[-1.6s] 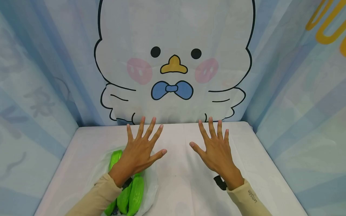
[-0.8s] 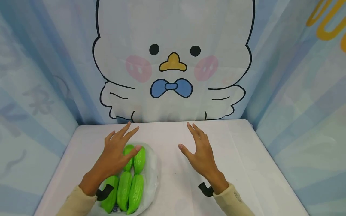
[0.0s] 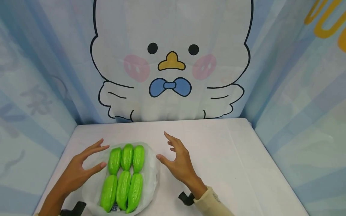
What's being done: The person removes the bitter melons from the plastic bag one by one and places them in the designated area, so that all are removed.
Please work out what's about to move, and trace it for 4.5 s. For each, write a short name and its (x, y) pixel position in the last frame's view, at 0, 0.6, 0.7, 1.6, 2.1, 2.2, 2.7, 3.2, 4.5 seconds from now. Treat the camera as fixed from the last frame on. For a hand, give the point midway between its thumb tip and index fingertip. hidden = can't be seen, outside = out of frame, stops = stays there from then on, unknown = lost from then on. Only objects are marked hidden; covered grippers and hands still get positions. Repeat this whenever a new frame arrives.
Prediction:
green bitter melon: (139, 158) (139, 158) (139, 158) (139, 158) (139, 159) (140, 158) (140, 157) (140, 156) (166, 151)
left hand: (111, 153) (102, 163) (101, 165) (101, 168) stops
right hand: (162, 144) (145, 151) (142, 153) (137, 157) (136, 156) (136, 156) (137, 154) (138, 153) (165, 148)

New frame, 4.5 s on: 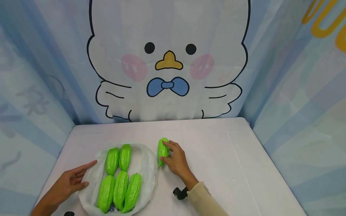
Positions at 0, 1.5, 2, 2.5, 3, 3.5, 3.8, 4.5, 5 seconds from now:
right hand: (163, 148) (158, 144) (142, 149) (129, 155) (123, 157) (120, 157) (122, 156) (123, 155) (123, 153)

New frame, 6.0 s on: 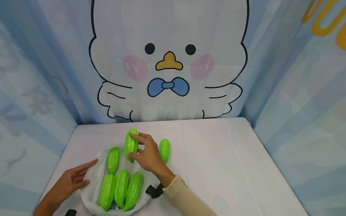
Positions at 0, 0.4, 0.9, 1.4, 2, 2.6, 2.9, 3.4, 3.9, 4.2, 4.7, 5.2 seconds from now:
green bitter melon: (131, 145) (141, 140) (158, 140) (172, 142) (181, 147) (184, 150) stops
right hand: (131, 142) (140, 138) (158, 137) (172, 140) (181, 144) (184, 147) (185, 144) (172, 138) (149, 141) (136, 146) (122, 152) (114, 157)

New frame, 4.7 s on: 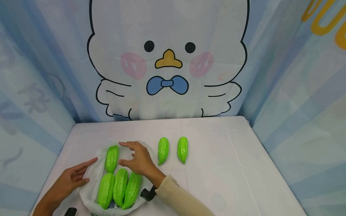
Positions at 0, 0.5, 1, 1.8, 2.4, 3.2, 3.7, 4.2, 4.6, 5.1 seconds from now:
green bitter melon: (112, 158) (112, 158) (112, 158) (112, 159) (114, 158) (122, 155) (136, 148) (155, 142) (169, 141) (186, 141)
right hand: (121, 151) (113, 156) (111, 156) (110, 154) (111, 155) (120, 153) (135, 145) (153, 140) (168, 139) (185, 138)

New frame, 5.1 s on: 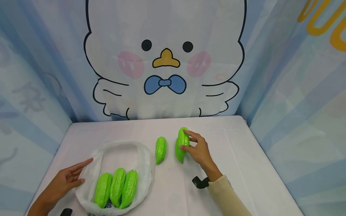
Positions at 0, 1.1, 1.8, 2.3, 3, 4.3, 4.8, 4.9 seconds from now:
green bitter melon: (184, 140) (193, 148) stops
green bitter melon: (129, 188) (129, 188) (129, 188) (129, 188) (129, 188) (132, 183) (138, 174) (141, 172)
right hand: (183, 138) (194, 143) (173, 147) (150, 161) (130, 177) (131, 176) (138, 166) (140, 164)

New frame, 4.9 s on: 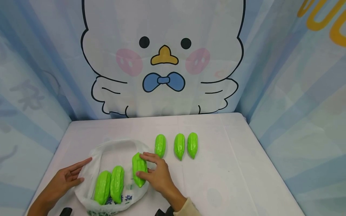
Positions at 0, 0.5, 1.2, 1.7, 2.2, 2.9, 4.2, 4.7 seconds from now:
green bitter melon: (139, 170) (151, 161) (174, 150) (189, 146) (200, 144) (207, 145) stops
right hand: (139, 162) (152, 154) (175, 144) (190, 140) (201, 138) (208, 139) (182, 140) (165, 146)

